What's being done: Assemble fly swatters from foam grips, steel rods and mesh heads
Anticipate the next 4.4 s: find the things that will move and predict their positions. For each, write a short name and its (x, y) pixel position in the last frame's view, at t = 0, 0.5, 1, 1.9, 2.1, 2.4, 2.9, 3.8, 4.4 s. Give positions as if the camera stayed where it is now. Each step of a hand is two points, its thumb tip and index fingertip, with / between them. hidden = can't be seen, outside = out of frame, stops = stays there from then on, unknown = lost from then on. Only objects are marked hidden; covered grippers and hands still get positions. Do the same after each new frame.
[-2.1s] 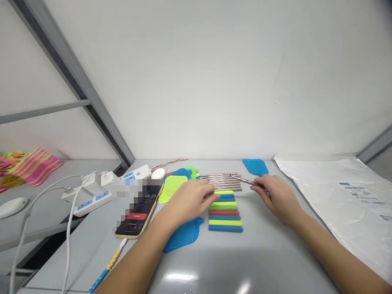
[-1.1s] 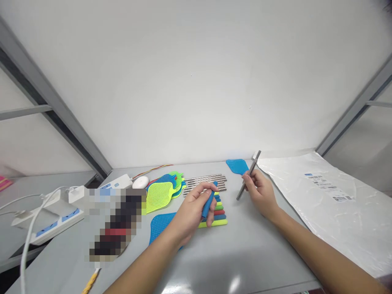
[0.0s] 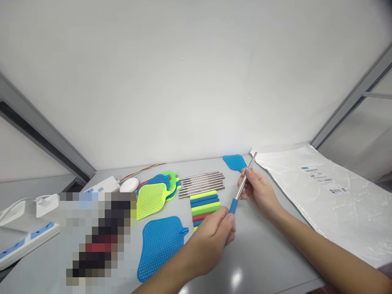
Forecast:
telescopic steel rod: (246, 176) (235, 180) (232, 177) (239, 188) (241, 187) (237, 186) (246, 174) (244, 174) (242, 175)
blue foam grip: (232, 212) (228, 208) (226, 205) (222, 214) (221, 213) (220, 212) (230, 192) (237, 205) (237, 208)
left hand: (231, 213)/(232, 234) (228, 210)/(230, 228) (226, 206)/(229, 223) (217, 200)/(228, 220) (217, 198)/(226, 219) (217, 194)/(226, 216) (223, 203)/(218, 217) (237, 229)/(228, 238) (235, 232)/(227, 237)
right hand: (247, 169)/(243, 177) (232, 183)/(232, 191) (229, 195)/(223, 202) (238, 183)/(233, 191) (239, 184)/(234, 192) (237, 183)/(232, 192) (249, 167)/(243, 174) (245, 174)/(239, 188) (242, 177)/(237, 192)

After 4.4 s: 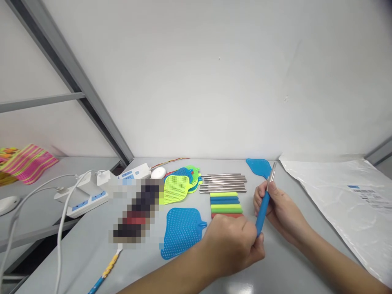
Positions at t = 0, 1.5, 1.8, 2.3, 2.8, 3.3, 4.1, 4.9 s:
telescopic steel rod: (271, 180) (290, 179) (287, 179) (286, 181) (285, 180) (287, 181) (276, 179) (242, 196)
blue foam grip: (262, 213) (274, 199) (274, 199) (273, 202) (276, 202) (271, 209) (267, 214) (263, 207)
left hand: (257, 237)/(248, 240) (264, 244)/(251, 241) (259, 232)/(247, 230) (255, 220)/(244, 223) (249, 217)/(243, 223) (260, 230)/(253, 236) (265, 242)/(254, 246) (205, 234)/(208, 218)
right hand: (270, 182)/(263, 197) (284, 175)/(282, 194) (282, 176)/(279, 194) (280, 180)/(276, 195) (281, 181)/(273, 194) (297, 173)/(282, 187) (273, 180)/(263, 196) (250, 203)/(253, 209)

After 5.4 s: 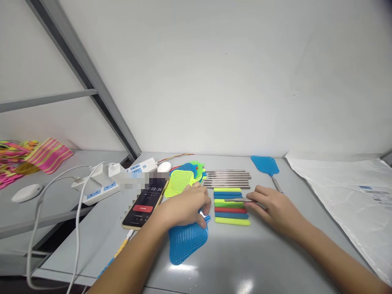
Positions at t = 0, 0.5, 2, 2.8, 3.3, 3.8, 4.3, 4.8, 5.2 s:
telescopic steel rod: (240, 201) (238, 208) (234, 220) (242, 208) (225, 182) (226, 182) (227, 186) (236, 176) (230, 185)
blue foam grip: hidden hidden hidden hidden (251, 184) (255, 189) (255, 199) (260, 189) (254, 202)
blue mesh swatter head: (189, 236) (196, 234) (197, 237) (199, 225) (185, 169) (190, 163) (194, 161) (200, 155) (192, 160)
left hand: (206, 227)/(205, 217) (217, 219)/(219, 215) (221, 227)/(223, 224) (231, 211)/(228, 216) (209, 180)/(209, 183) (209, 177)/(211, 180) (210, 177)/(212, 180) (224, 183)/(225, 187) (209, 168)/(220, 166)
right hand: (249, 203)/(248, 203) (248, 211)/(247, 208) (242, 221)/(245, 218) (241, 211)/(249, 205) (265, 188)/(266, 189) (269, 193)/(283, 206) (257, 204)/(260, 206) (261, 190)/(257, 193) (252, 201)/(249, 206)

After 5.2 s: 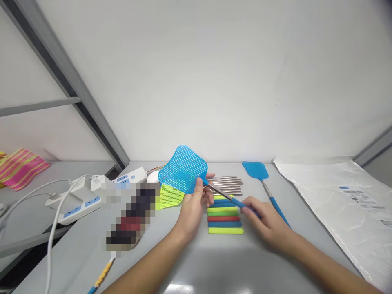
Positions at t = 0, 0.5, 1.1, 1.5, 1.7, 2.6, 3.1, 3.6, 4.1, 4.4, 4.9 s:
telescopic steel rod: (222, 194) (221, 195) (220, 196) (217, 194) (216, 194) (208, 192) (226, 200) (230, 203) (205, 192) (216, 196) (236, 207)
blue foam grip: (247, 210) (246, 211) (244, 214) (244, 211) (239, 211) (244, 218) (268, 237) (272, 247) (278, 250) (296, 255) (316, 277)
blue mesh swatter head: (183, 170) (185, 172) (183, 172) (179, 171) (179, 170) (164, 162) (185, 164) (193, 167) (146, 149) (158, 154) (174, 156)
left hand: (201, 178)/(212, 174) (204, 181)/(214, 185) (200, 179)/(211, 184) (196, 178)/(205, 180) (195, 177)/(203, 179) (179, 166)/(184, 168) (220, 188)/(235, 196) (223, 188)/(232, 200) (171, 160)/(178, 167) (182, 166)/(192, 173) (217, 186)/(227, 195)
right hand: (245, 209)/(241, 214) (243, 213)/(242, 218) (241, 214)/(240, 221) (240, 213)/(240, 216) (240, 213)/(243, 224) (243, 211)/(257, 234) (242, 213)/(239, 228) (238, 205)/(244, 227) (237, 216)/(248, 236) (245, 218)/(261, 240) (242, 210)/(253, 232)

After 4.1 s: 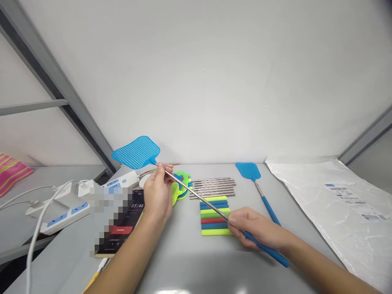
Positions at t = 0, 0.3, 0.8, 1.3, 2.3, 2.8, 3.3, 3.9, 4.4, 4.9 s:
telescopic steel rod: (197, 195) (208, 199) (228, 209) (214, 200) (203, 189) (194, 183) (196, 183) (200, 186) (194, 181) (183, 177)
blue foam grip: (267, 249) (284, 253) (302, 273) (287, 260) (280, 252) (282, 251) (289, 252) (295, 261) (299, 246) (294, 233)
blue mesh swatter head: (137, 153) (149, 157) (166, 160) (152, 152) (138, 139) (107, 122) (112, 122) (118, 123) (82, 117) (58, 118)
left hand: (163, 163)/(170, 170) (174, 169)/(185, 176) (209, 188)/(219, 197) (188, 175)/(196, 182) (218, 197)/(222, 203) (185, 176)/(192, 180) (201, 183)/(204, 186) (216, 194)/(219, 198) (192, 178)/(198, 181) (176, 169)/(183, 173)
right hand: (229, 218)/(240, 238) (236, 219)/(252, 240) (233, 211)/(245, 233) (231, 212)/(241, 231) (234, 210)/(242, 229) (234, 216)/(246, 231) (238, 214)/(244, 233) (236, 216)/(246, 229) (246, 214)/(259, 226) (250, 212)/(264, 222)

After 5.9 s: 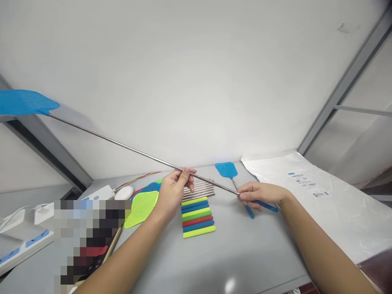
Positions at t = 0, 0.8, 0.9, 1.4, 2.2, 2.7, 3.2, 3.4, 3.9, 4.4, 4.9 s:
telescopic steel rod: (156, 159) (162, 175) (164, 175) (155, 169) (150, 177) (154, 189) (170, 186) (175, 178) (183, 181) (188, 190) (203, 177)
blue foam grip: (265, 205) (271, 180) (272, 180) (270, 177) (272, 178) (262, 186) (264, 181) (266, 180) (268, 181) (261, 189) (268, 180)
blue mesh swatter head: (21, 103) (47, 167) (44, 167) (29, 158) (15, 171) (31, 190) (54, 191) (65, 178) (76, 184) (103, 191) (133, 177)
left hand: (191, 170)/(196, 174) (160, 173)/(167, 174) (160, 173)/(166, 173) (149, 166)/(156, 169) (180, 176)/(185, 175) (201, 185)/(207, 186) (188, 181)/(193, 182) (167, 175)/(175, 176) (175, 179)/(179, 181) (194, 186)/(197, 187) (151, 175)/(165, 174)
right hand: (239, 199)/(248, 205) (247, 183)/(251, 187) (242, 182)/(248, 188) (244, 175)/(249, 183) (247, 177)/(245, 181) (232, 183)/(234, 190) (236, 177)/(244, 186) (237, 176)/(246, 185) (238, 176)/(245, 185) (229, 183)/(236, 192) (238, 176)/(246, 185)

